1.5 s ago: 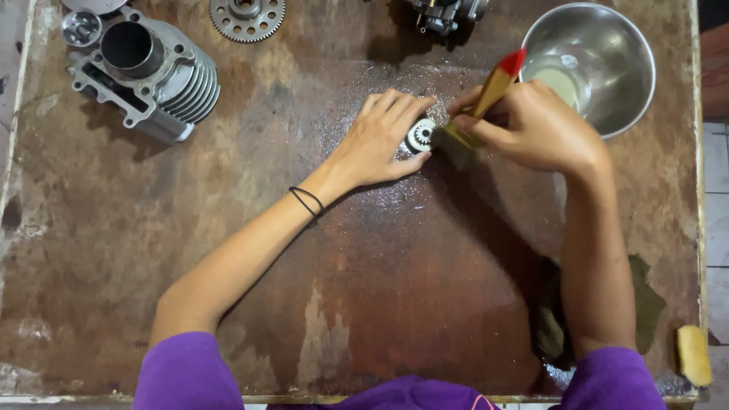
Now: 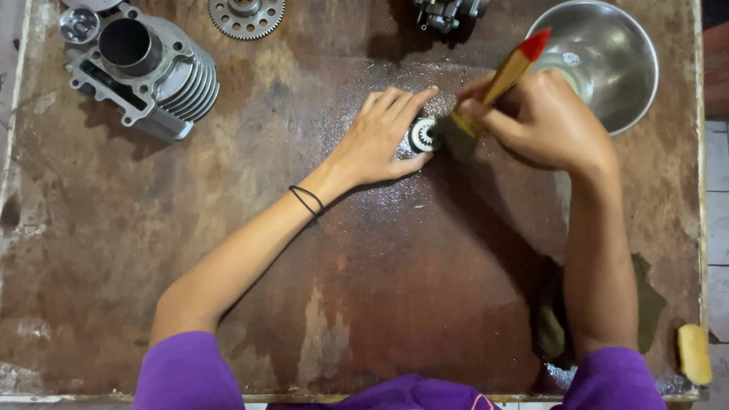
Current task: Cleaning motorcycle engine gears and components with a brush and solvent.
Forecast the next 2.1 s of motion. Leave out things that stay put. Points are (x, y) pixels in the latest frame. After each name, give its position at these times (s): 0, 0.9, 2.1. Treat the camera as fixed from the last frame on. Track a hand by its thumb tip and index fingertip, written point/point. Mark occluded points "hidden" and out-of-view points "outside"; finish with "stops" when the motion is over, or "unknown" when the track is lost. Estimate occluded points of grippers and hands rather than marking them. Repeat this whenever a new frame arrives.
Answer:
wooden paintbrush with red tip: (491, 93) (485, 111) (488, 97)
right hand: (470, 113)/(466, 99) (467, 130)/(461, 113) (461, 120)/(458, 105)

